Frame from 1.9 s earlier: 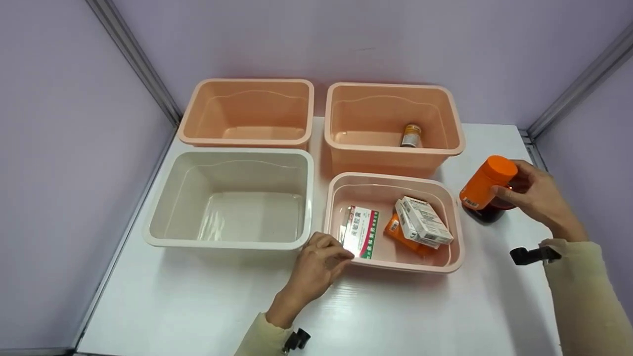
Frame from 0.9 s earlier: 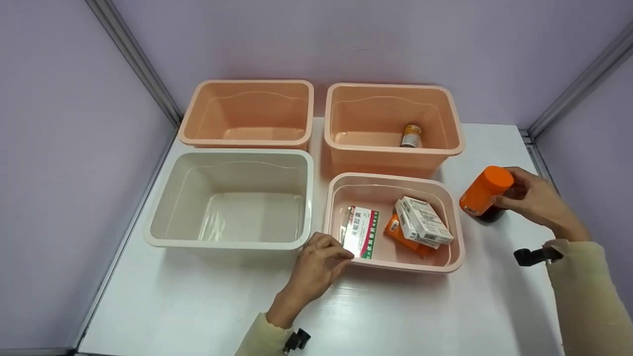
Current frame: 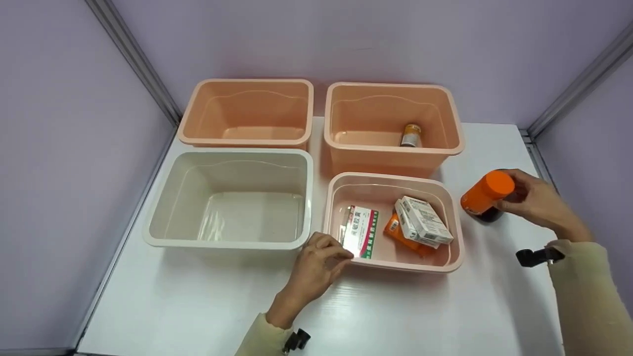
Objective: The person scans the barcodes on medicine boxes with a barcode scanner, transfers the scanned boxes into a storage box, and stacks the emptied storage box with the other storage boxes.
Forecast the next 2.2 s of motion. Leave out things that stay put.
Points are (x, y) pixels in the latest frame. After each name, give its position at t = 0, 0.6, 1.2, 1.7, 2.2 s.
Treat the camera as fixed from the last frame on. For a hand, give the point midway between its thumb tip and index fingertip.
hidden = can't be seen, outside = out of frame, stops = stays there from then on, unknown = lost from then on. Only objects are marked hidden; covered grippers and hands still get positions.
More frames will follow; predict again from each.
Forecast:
orange plastic bottle: (488, 193) (487, 193) (489, 185) (487, 171) (482, 156)
right hand: (489, 189) (489, 191) (493, 181) (491, 165) (486, 150)

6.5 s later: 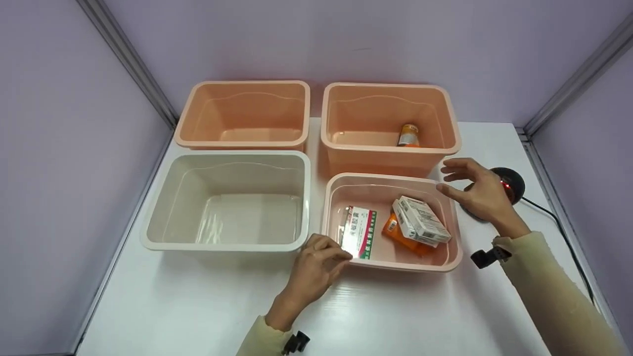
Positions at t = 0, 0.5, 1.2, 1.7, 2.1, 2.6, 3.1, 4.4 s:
right hand: (439, 174) (437, 200) (426, 217) (424, 221) (423, 224) (423, 224) (420, 228) (437, 209)

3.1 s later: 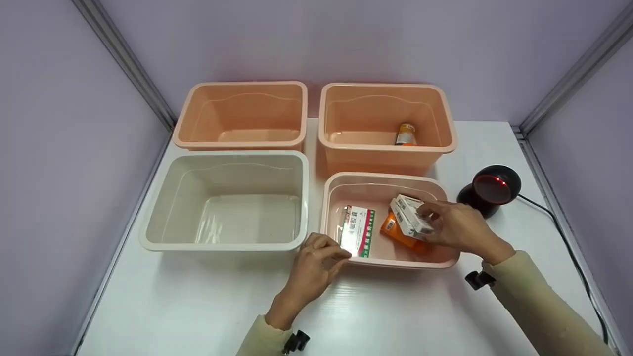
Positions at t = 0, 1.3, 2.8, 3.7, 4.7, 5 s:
white and green medicine box: (415, 215) (427, 206) (447, 190) (481, 191) (495, 206) (492, 212)
right hand: (418, 226) (435, 207) (466, 191) (501, 192) (516, 208) (513, 213)

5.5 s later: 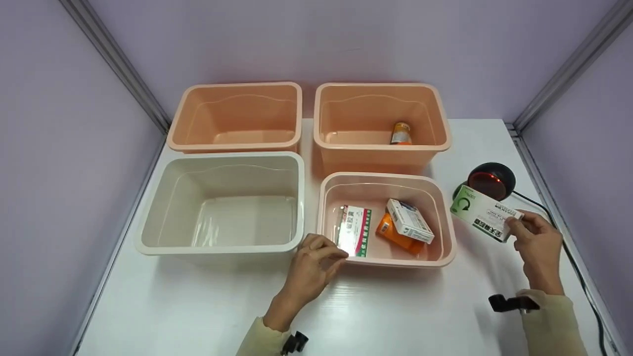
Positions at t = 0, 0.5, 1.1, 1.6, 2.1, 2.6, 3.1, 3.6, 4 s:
white and green medicine box: (486, 213) (485, 215) (482, 215) (487, 209) (486, 196) (475, 186) (453, 179) (430, 166) (411, 156)
right hand: (507, 215) (507, 216) (505, 215) (512, 209) (512, 194) (499, 183) (476, 173) (452, 159) (433, 148)

